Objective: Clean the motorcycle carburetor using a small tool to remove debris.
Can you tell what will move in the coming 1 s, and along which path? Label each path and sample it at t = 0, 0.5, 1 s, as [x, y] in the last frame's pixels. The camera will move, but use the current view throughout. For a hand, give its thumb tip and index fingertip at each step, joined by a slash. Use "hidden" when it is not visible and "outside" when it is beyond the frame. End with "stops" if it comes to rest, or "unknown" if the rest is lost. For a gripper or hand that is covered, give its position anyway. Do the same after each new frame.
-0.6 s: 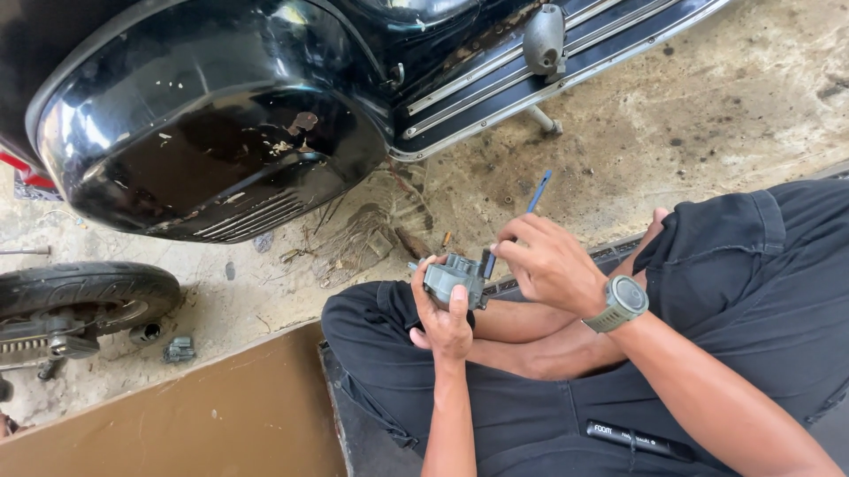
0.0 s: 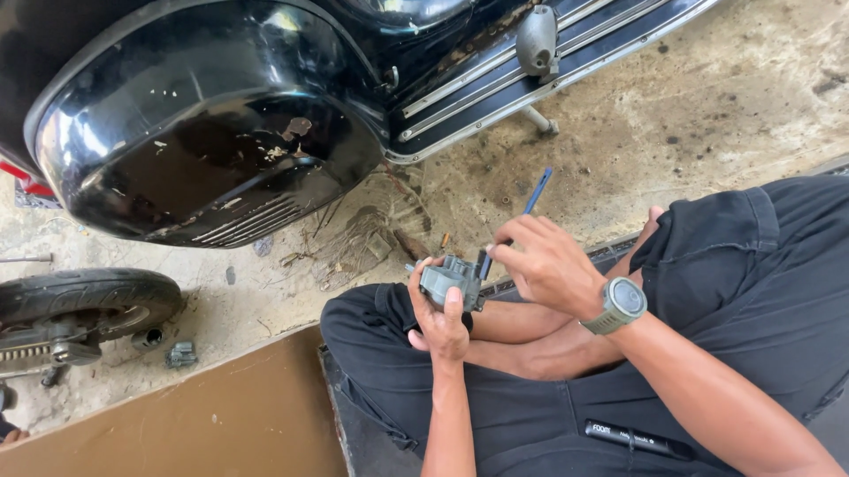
blue-handled toothbrush: [525, 213] [511, 233] [521, 216]
left hand: [461, 287]/[428, 258] [431, 326]/[421, 271] [462, 288]/[430, 261]
right hand: [500, 254]/[503, 260] [492, 278]/[492, 285] [498, 257]/[501, 264]

